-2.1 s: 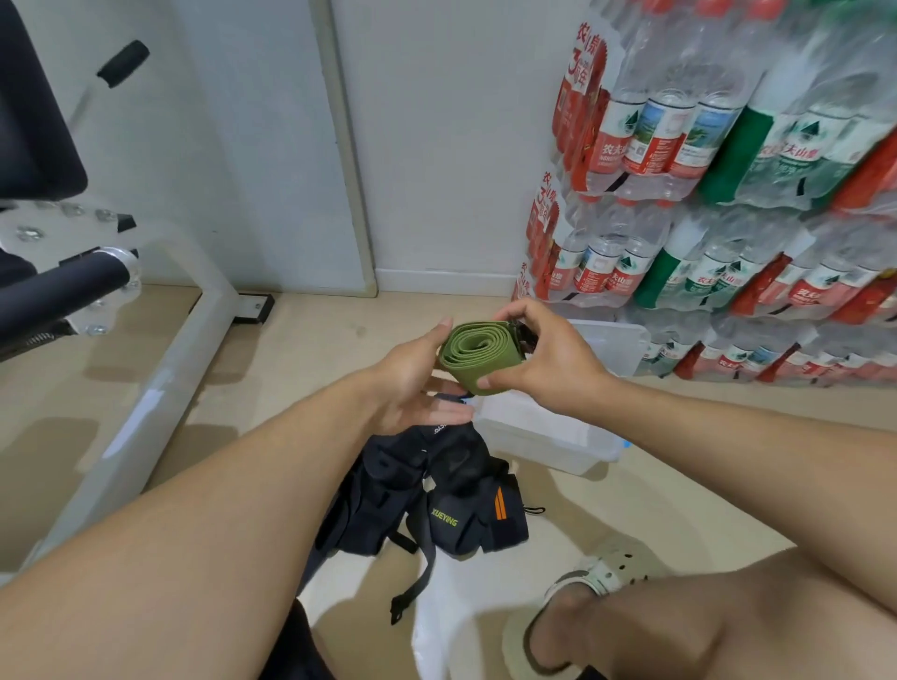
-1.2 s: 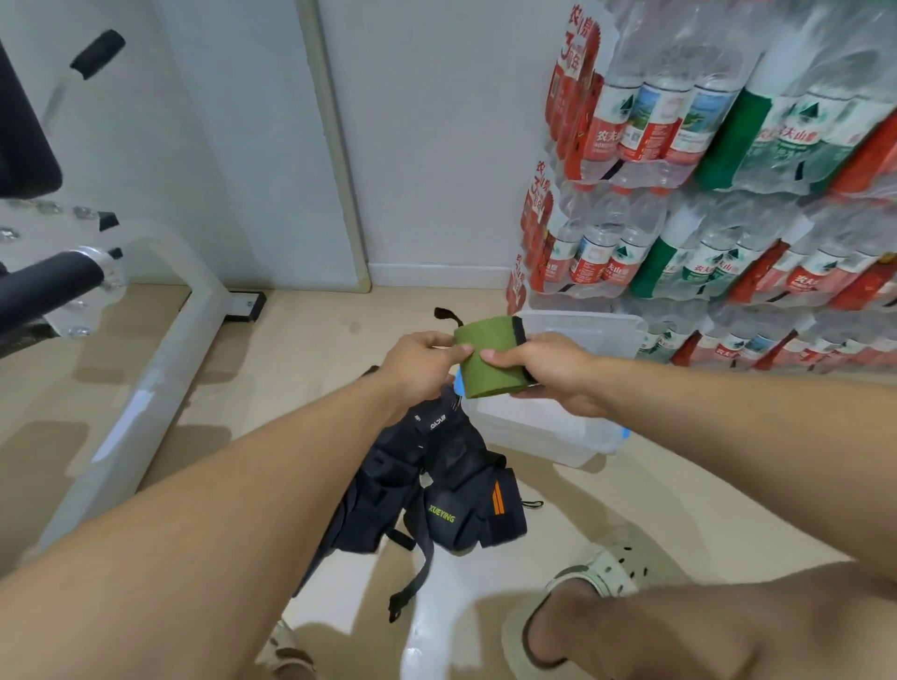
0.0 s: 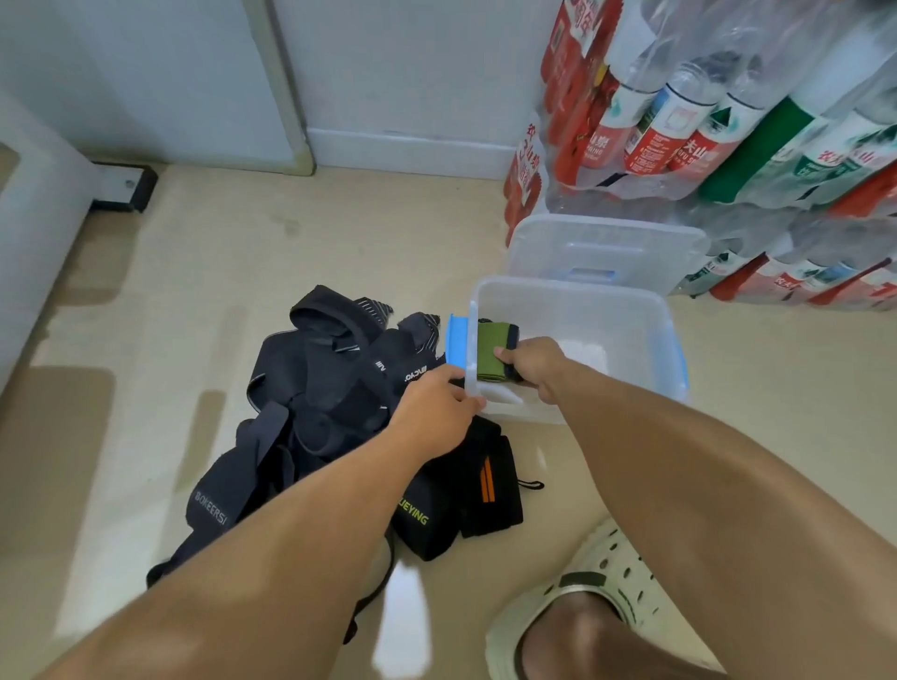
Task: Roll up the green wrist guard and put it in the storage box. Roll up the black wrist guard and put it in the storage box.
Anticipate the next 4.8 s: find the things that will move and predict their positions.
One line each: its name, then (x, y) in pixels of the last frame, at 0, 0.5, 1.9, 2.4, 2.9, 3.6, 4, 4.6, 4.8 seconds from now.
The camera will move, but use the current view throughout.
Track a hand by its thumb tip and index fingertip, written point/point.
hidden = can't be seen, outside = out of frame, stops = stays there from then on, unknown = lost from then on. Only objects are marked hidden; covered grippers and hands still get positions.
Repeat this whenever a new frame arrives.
green wrist guard: (495, 351) (496, 350) (495, 386) stops
black wrist guard with yellow lettering: (425, 513) (425, 513) (412, 520) (375, 468) (184, 512) (126, 466) (80, 538) (248, 441) (241, 461)
left hand: (479, 394)/(469, 377) (472, 408)/(471, 387) (259, 468)/(262, 375) (205, 443)/(185, 307) (56, 250)/outside (36, 235)/(3, 200) (114, 400)/(78, 334) (153, 430)/(132, 361) (165, 435)/(144, 367)
right hand: (491, 355)/(505, 365) (515, 363)/(518, 359) (413, 510)/(456, 505) (374, 360)/(395, 364) (193, 245)/(214, 246) (179, 321)/(236, 309) (332, 456)/(335, 413) (415, 518)/(427, 476) (435, 537)/(432, 545)

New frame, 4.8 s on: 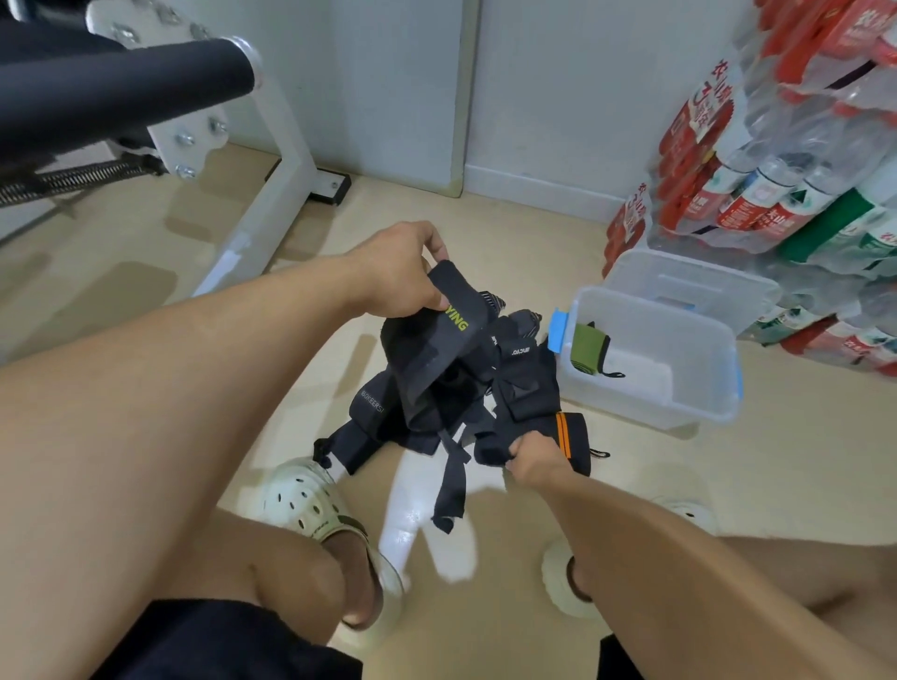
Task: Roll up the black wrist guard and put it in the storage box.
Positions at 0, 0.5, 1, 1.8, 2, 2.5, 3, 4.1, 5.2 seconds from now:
black wrist guard with yellow lettering: (437, 351) (469, 334) (516, 277) (513, 300) (524, 296) (520, 300) (516, 307) (532, 318) (492, 319)
left hand: (448, 302)/(445, 268) (437, 268)/(423, 230) (458, 216)/(426, 157) (495, 219)/(475, 153) (506, 224)/(479, 154) (522, 216)/(487, 196) (518, 233)/(492, 178) (527, 253)/(552, 258) (451, 200)/(437, 170)
right hand: (518, 467)/(516, 470) (534, 299)/(535, 310) (593, 205)/(581, 214) (521, 248)/(537, 192) (526, 235)/(538, 229) (515, 257)/(517, 223) (523, 236)/(528, 234) (516, 239)/(590, 200) (606, 303)/(606, 274)

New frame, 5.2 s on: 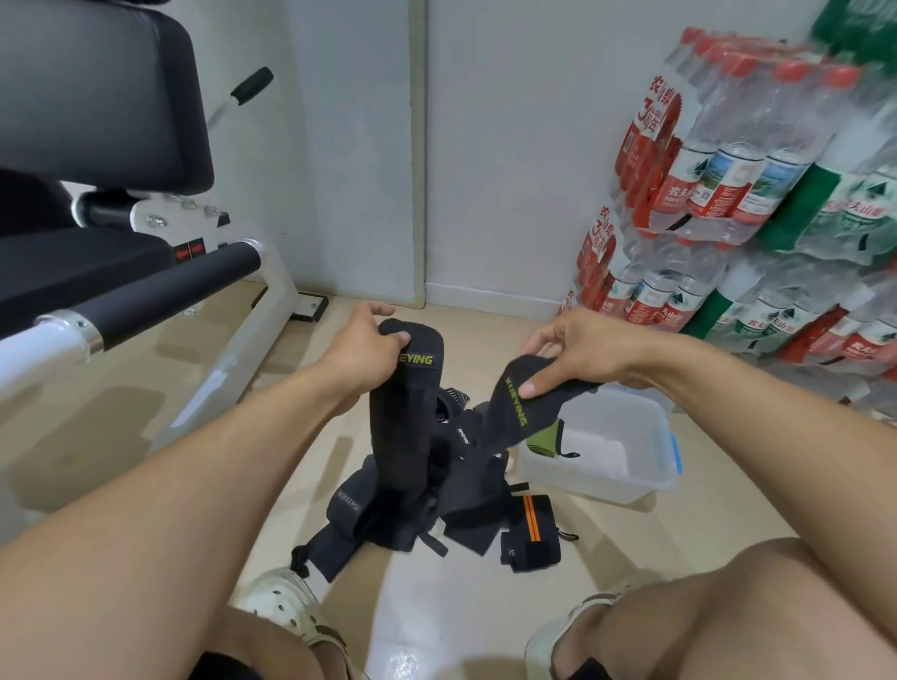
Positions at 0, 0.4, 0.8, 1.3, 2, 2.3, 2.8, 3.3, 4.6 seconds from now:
black wrist guard with yellow lettering: (442, 414) (447, 400) (441, 370) (433, 376) (445, 400) (471, 371) (457, 364) (398, 383) (447, 385)
left hand: (404, 326)/(393, 305) (442, 321)/(410, 255) (434, 319)/(379, 267) (418, 308)/(364, 256) (422, 302)/(392, 296) (440, 334)/(425, 342) (421, 321)/(418, 327) (371, 313)/(371, 319) (421, 342)/(385, 280)
right hand: (522, 395)/(522, 373) (465, 360)/(473, 343) (465, 312)/(470, 317) (484, 369)/(493, 327) (442, 334)/(444, 342) (477, 273)/(475, 281) (499, 319)/(497, 346) (523, 320)/(505, 306) (468, 320)/(454, 315)

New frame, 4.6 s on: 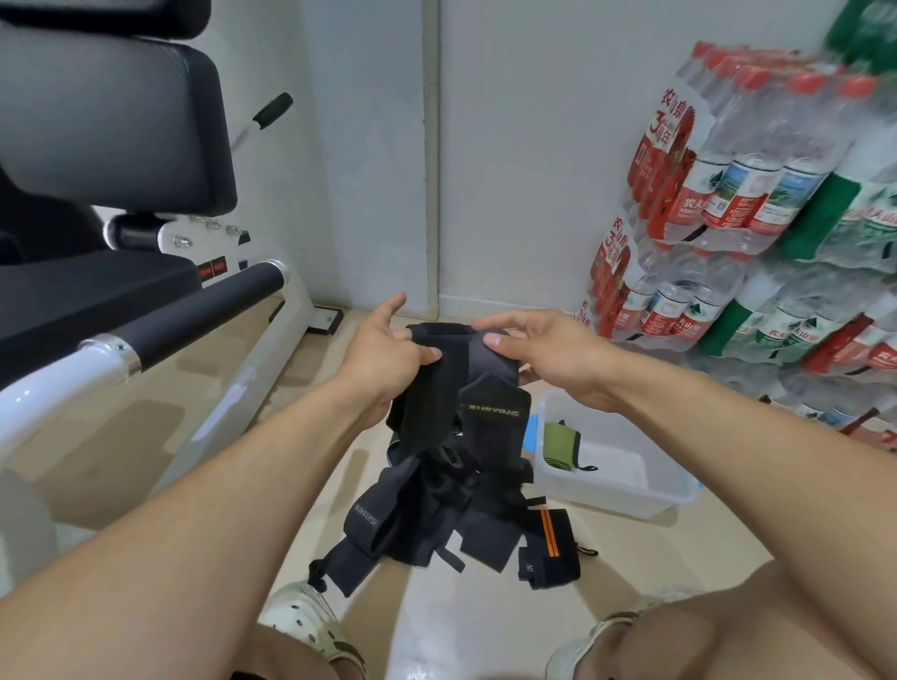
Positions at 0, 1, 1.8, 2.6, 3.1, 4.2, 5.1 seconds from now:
black wrist guard with yellow lettering: (465, 400) (473, 413) (471, 413) (452, 431) (464, 431) (489, 402) (486, 414)
left hand: (438, 357)/(403, 296) (461, 337)/(427, 294) (462, 339)/(401, 294) (453, 358)/(439, 298) (472, 364)/(459, 304) (480, 302)/(505, 321) (470, 320)/(491, 331)
right hand: (485, 336)/(472, 330) (468, 335)/(491, 330) (475, 342)/(472, 349) (503, 317)/(494, 319) (491, 364)/(482, 379) (492, 333)/(486, 306) (480, 347)/(465, 316)

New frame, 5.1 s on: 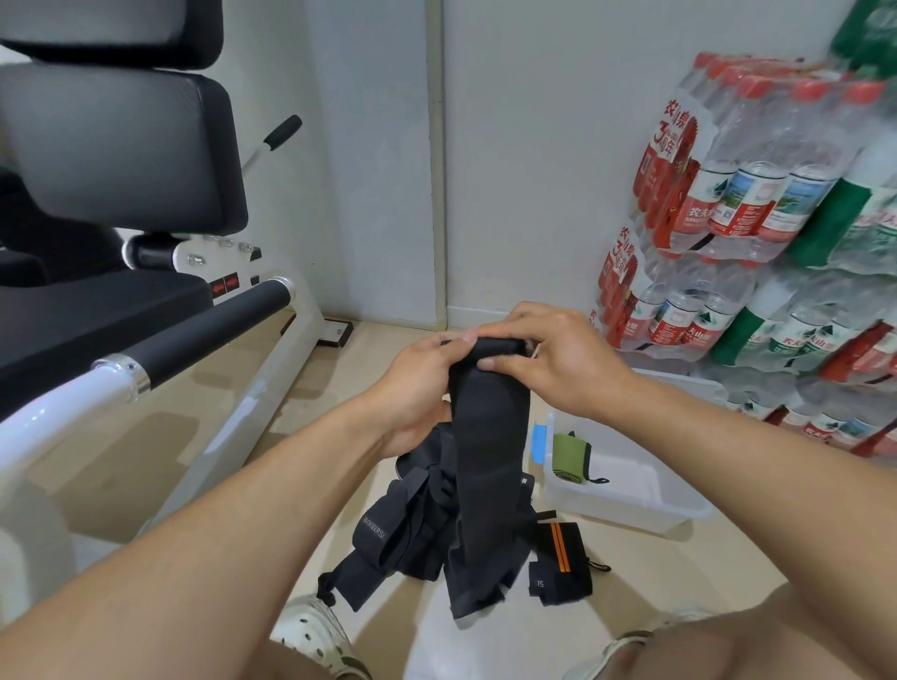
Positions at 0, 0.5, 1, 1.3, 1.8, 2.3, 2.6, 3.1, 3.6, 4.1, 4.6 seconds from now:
black wrist guard with yellow lettering: (489, 428) (486, 420) (490, 421) (486, 421) (502, 444) (522, 427) (521, 407) (511, 405) (494, 407) (494, 403) (487, 411)
left hand: (472, 334)/(493, 344) (485, 356)/(482, 336) (483, 330)/(503, 346) (482, 335)/(488, 334) (511, 370)/(508, 317) (521, 364)/(514, 332) (513, 317)/(532, 330) (505, 337)/(515, 332) (493, 344)/(491, 332) (486, 347)/(489, 335) (493, 368)/(488, 340)
right hand: (482, 361)/(467, 330) (495, 367)/(489, 338) (491, 361)/(493, 334) (491, 362)/(485, 327) (522, 362)/(512, 350) (525, 354)/(533, 331) (520, 340)/(529, 316) (512, 358)/(511, 321) (500, 350)/(499, 329) (502, 348)/(500, 328) (505, 339)/(490, 342)

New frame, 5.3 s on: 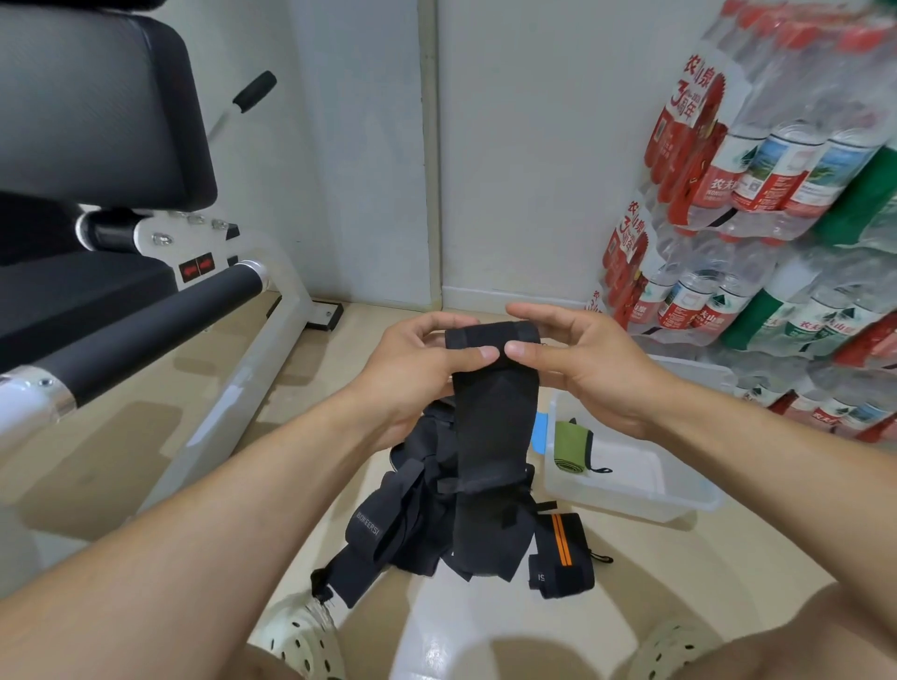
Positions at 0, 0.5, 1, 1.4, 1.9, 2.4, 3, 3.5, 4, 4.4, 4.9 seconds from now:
left hand: (495, 352)/(481, 326) (478, 347)/(486, 327) (491, 358)/(488, 312) (492, 321)/(509, 337) (486, 326)/(483, 322) (498, 361)/(491, 335) (486, 340)/(481, 337) (494, 380)/(488, 332) (496, 368)/(487, 326) (493, 331)/(500, 344) (492, 364)/(488, 324)
right hand: (512, 353)/(506, 311) (502, 328)/(498, 306) (503, 344)/(493, 319) (507, 339)/(506, 304) (504, 353)/(502, 313) (505, 337)/(486, 339) (499, 352)/(495, 318) (506, 329)/(480, 340) (505, 342)/(489, 334) (508, 364)/(496, 329) (511, 335)/(486, 336)

